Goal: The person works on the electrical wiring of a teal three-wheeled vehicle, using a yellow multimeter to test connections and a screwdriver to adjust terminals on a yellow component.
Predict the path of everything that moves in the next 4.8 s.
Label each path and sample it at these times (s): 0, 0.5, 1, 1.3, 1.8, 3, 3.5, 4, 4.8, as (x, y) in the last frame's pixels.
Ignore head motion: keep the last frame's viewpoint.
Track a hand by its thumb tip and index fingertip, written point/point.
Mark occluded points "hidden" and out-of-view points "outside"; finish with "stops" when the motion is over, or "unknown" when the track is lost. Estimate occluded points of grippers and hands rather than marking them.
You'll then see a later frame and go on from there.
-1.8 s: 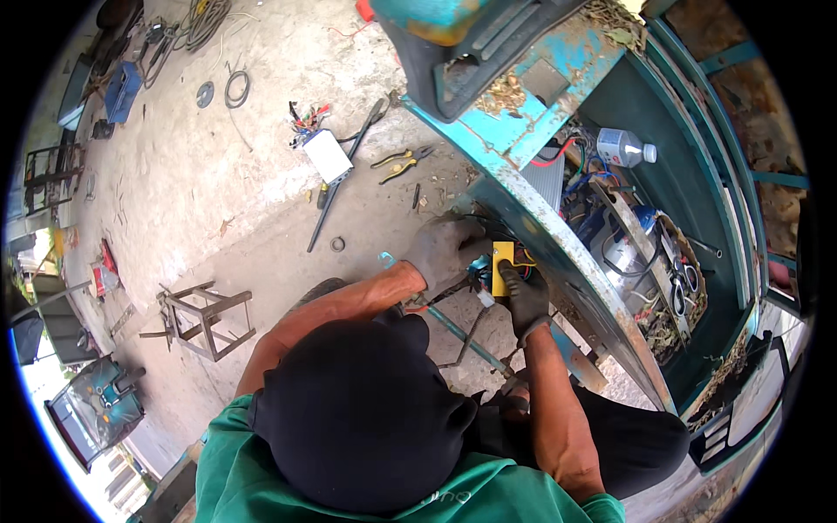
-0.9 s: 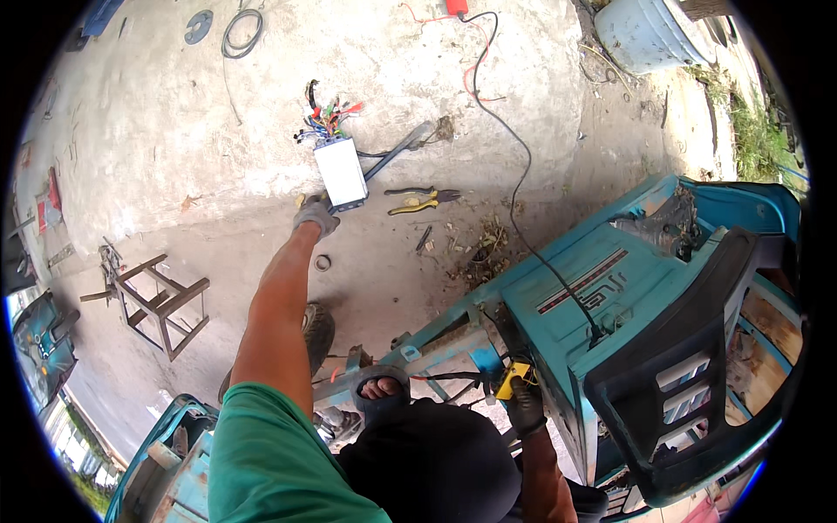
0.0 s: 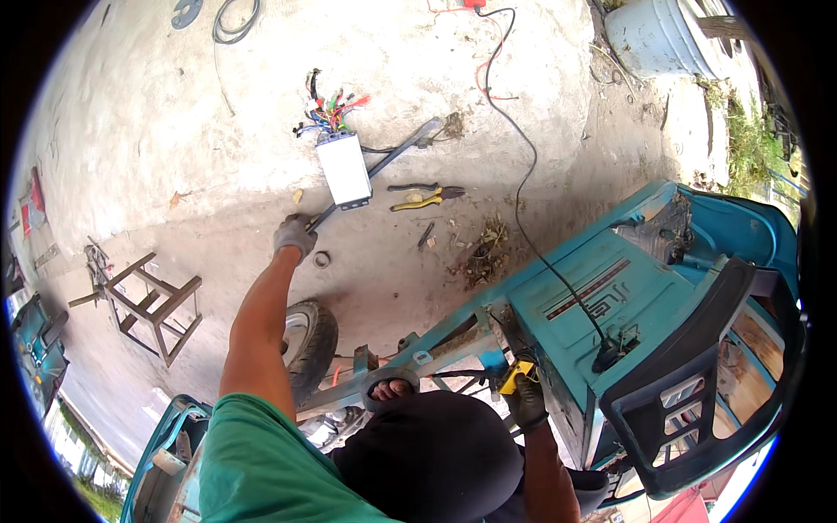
yellow terminal block: (518, 377) (513, 371) (497, 347) (491, 336) (478, 354) (483, 360) (500, 354) (506, 355) (511, 370)
left hand: (315, 232)/(310, 217) (330, 214)/(321, 205) (462, 298)/(462, 282) (492, 355)/(488, 338) (484, 350)/(471, 340) (490, 367)/(488, 353) (498, 366)/(485, 352) (496, 368)/(489, 347) (450, 254)/(448, 237)
right hand: (519, 377)/(519, 362) (514, 371)/(512, 358) (503, 347)/(494, 338) (497, 339)/(488, 329) (497, 346)/(483, 329) (492, 352)/(486, 338) (507, 356)/(497, 341) (510, 357)/(505, 343) (513, 370)/(510, 357)

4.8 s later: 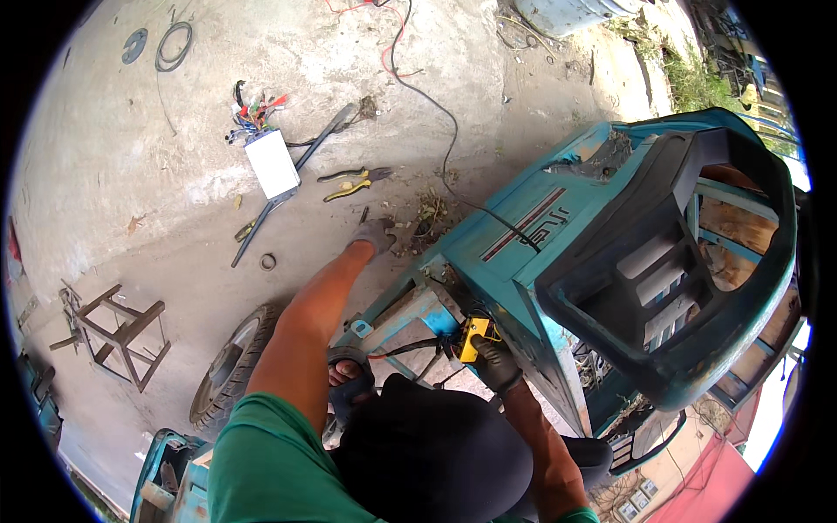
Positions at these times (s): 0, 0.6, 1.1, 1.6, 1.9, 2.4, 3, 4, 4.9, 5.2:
yellow terminal block: (473, 340) (473, 353) (469, 351) (468, 339) (461, 327) (449, 313) (470, 328) (466, 327) (462, 340) hidden
left hand: (393, 239)/(390, 224) (393, 235)/(391, 227) (392, 228)/(389, 225) (377, 231)/(374, 229) (370, 243)/(367, 238) (418, 304)/(414, 288) (466, 355)/(470, 351) (465, 354)/(475, 346) (468, 353)/(475, 347) (472, 349)/(479, 344)
right hand: (475, 339)/(470, 327) (478, 353)/(475, 340) (473, 351)/(469, 340) (472, 337)/(466, 325) (464, 326)/(456, 318) (451, 314)/(446, 305) (467, 322)/(455, 309) stops

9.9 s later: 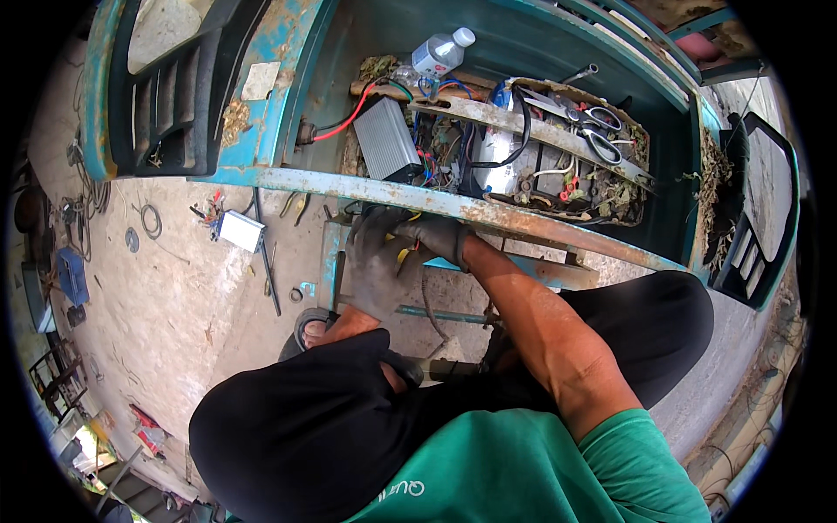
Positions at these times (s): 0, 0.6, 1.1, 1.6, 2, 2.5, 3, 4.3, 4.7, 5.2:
yellow terminal block: hidden (400, 235) (406, 233) (406, 232) (414, 228) (436, 229) (445, 240) (426, 234) (397, 233) (392, 238)
yellow and black screwdriver: (267, 286) (267, 286) (267, 286) (267, 286) (267, 286) (267, 286) (284, 281) (234, 280) (226, 271) (321, 239)
left hand: (414, 251)/(410, 243) (402, 253)/(399, 241) (297, 266)/(296, 256) (304, 271)/(306, 264) (291, 274)/(293, 273) (289, 291)/(286, 294) (287, 290)/(286, 291) (233, 288)/(230, 294) (206, 280)/(203, 268) (293, 264)/(284, 234)
right hand: (396, 226)/(392, 225) (399, 226)/(396, 226) (405, 226)/(404, 222) (405, 225)/(405, 224) (412, 222)/(410, 221) (433, 222)/(427, 219) (442, 229)/(438, 222) (423, 227)/(417, 218) (395, 224)/(395, 222) (380, 227)/(388, 230)

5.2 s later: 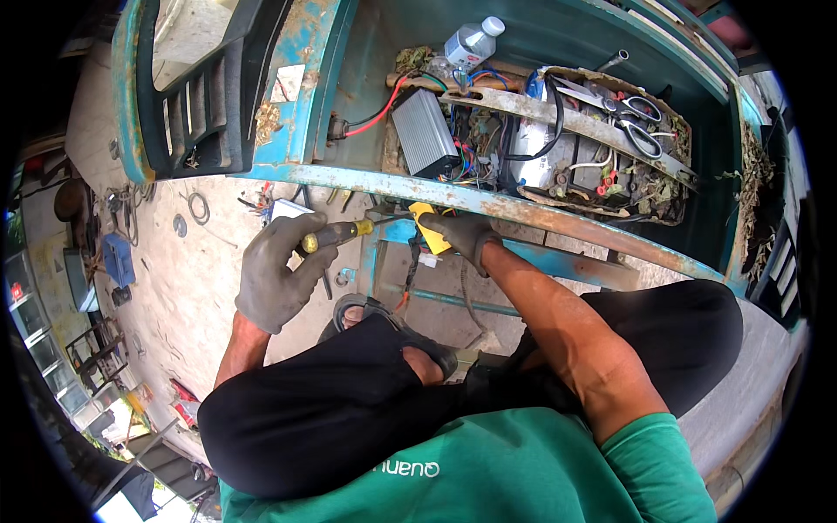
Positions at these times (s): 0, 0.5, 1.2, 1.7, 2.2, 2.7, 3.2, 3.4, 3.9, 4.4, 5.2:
left hand: (325, 252)/(317, 224) (332, 251)/(320, 228) (348, 242)/(338, 216) (352, 239)/(343, 210) (355, 240)/(340, 214) (348, 230)/(341, 204) (354, 231)/(339, 212) (357, 235)/(344, 206) (360, 233)/(347, 212) (357, 231)/(347, 206) (357, 232)/(344, 205)
right hand: (416, 216)/(427, 219) (419, 218)/(431, 225) (425, 219)/(433, 215) (424, 216)/(435, 220) (425, 216)/(434, 218) (428, 215)/(434, 219) (428, 214)/(436, 220) (429, 216)/(438, 218) (435, 210)/(437, 212) (440, 207)/(440, 209) (441, 206)/(440, 209)

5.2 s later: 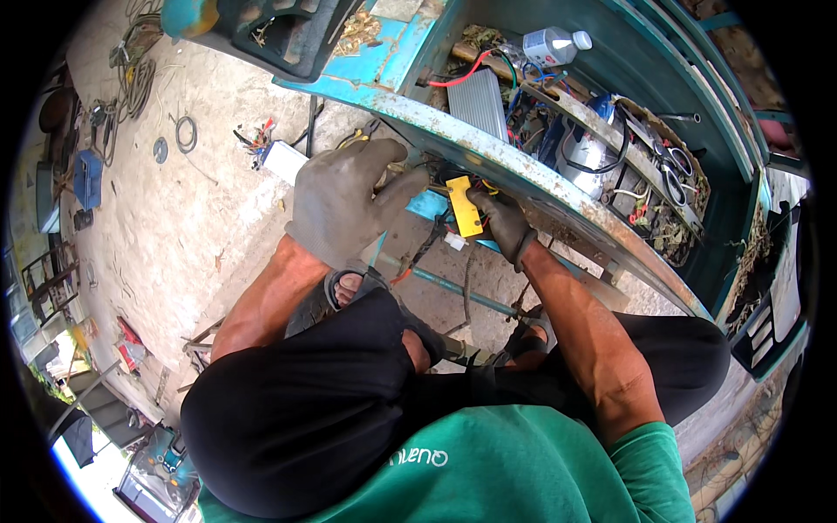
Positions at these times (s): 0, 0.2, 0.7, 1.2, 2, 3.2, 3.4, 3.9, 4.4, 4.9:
yellow and black screwdriver: (413, 177) (406, 181) (407, 185) (408, 187) (400, 181) (351, 228) (353, 229) (347, 224) (344, 210) (350, 198)
left hand: (405, 194)/(398, 160) (414, 192)/(404, 162) (413, 192)/(404, 161) (409, 189)/(405, 155) (387, 171)/(381, 156) (447, 189)/(438, 183) (449, 186)/(438, 181) (450, 181)/(437, 183) (452, 184)/(436, 185) (448, 192)/(444, 182)

